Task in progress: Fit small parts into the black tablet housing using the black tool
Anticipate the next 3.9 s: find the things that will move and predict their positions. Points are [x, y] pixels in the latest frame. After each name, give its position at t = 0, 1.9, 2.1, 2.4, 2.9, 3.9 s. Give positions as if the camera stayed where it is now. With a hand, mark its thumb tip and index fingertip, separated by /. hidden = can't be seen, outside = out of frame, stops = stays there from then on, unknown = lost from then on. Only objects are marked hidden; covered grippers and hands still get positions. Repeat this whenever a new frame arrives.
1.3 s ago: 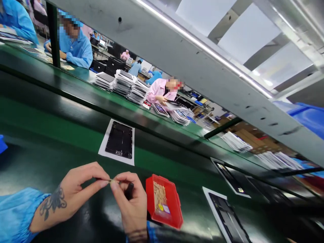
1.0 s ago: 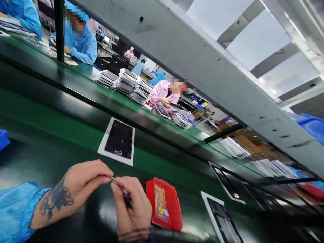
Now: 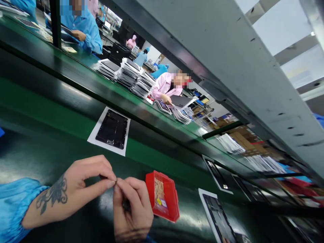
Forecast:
black tweezers: [126, 205] [129, 196] [128, 194] [127, 192] [129, 191] [117, 212]
small gold part: [116, 181] [116, 180] [114, 182] [113, 201] [114, 201] [108, 195]
left hand: [112, 177]/[115, 187] [114, 174]/[110, 178] [113, 183]/[110, 185] [111, 203]/[107, 205] [109, 207]/[106, 207] [98, 191]/[99, 203]
right hand: [121, 183]/[114, 179] [113, 183]/[114, 182] unknown

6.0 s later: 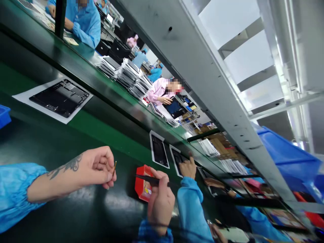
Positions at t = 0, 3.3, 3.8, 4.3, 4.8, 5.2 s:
black tablet housing on white paper sheet: [59, 98] hidden [73, 226] [77, 213] [80, 201] [80, 201]
black tweezers: hidden [163, 167] [153, 173] [113, 176] [110, 172] [110, 172]

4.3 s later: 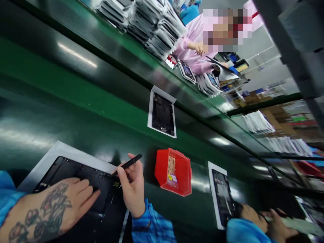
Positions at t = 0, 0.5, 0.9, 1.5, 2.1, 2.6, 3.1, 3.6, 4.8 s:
black tablet housing on white paper sheet: [81, 213] [84, 199] stops
black tweezers: [127, 165] [123, 160] [123, 161] [121, 166] [121, 170] [135, 175] [133, 175] [135, 179] [133, 188]
left hand: [82, 193]/[102, 190] [88, 190]/[104, 185] [91, 194]/[103, 186] [95, 192]/[104, 182] [85, 191]/[105, 175] [85, 190]/[105, 173] [90, 189]/[106, 174] [90, 189]/[106, 175] unknown
right hand: [120, 166]/[125, 155] [114, 166]/[121, 149] [114, 167]/[119, 149] [112, 170]/[115, 158] [114, 171]/[116, 166] [125, 176]/[132, 172] [123, 176]/[131, 171] [123, 180]/[133, 174] [120, 186]/[129, 181]

